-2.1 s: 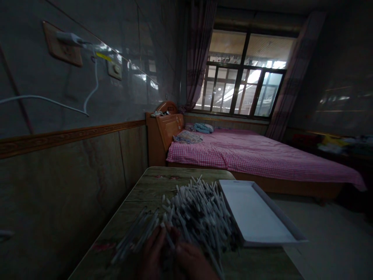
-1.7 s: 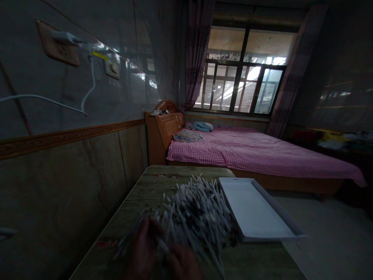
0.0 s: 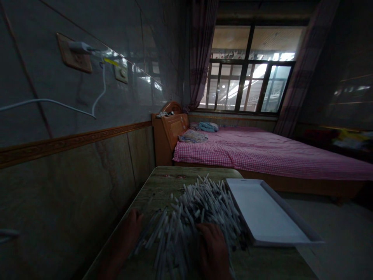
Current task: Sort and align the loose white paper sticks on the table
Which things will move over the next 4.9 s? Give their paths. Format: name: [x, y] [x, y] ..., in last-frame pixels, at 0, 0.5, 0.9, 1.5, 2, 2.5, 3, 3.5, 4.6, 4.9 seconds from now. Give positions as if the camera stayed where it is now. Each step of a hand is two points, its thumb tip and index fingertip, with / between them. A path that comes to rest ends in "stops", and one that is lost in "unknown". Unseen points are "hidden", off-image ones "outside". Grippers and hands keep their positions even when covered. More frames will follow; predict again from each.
pile of white paper sticks: [194, 219] [198, 215] [199, 215] [200, 213] [200, 216] [200, 214] [200, 214] [200, 214] [203, 214] [203, 213]
left hand: [141, 215]/[140, 219] [167, 230]/[172, 224] [172, 236]/[181, 232] [175, 239]/[182, 233] [176, 239]/[180, 232] [176, 236]/[180, 229] [173, 237]/[180, 229] [177, 236]/[181, 230] [181, 219]/[189, 214] unknown
right hand: [203, 241]/[195, 228] [204, 232]/[200, 224] [203, 229]/[202, 242] [204, 228]/[202, 236] [203, 229]/[200, 235] [205, 228]/[200, 227] [204, 226]/[200, 222] [204, 223]/[203, 230] [194, 230]/[184, 246] [182, 237]/[178, 236]

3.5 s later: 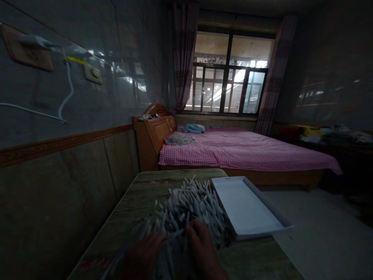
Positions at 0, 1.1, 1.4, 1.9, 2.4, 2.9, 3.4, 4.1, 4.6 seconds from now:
left hand: [160, 246]/[165, 237] [165, 227]/[173, 219] unknown
right hand: [188, 226]/[188, 234] [178, 236]/[168, 254] [166, 245]/[163, 245] [168, 243]/[163, 242] unknown

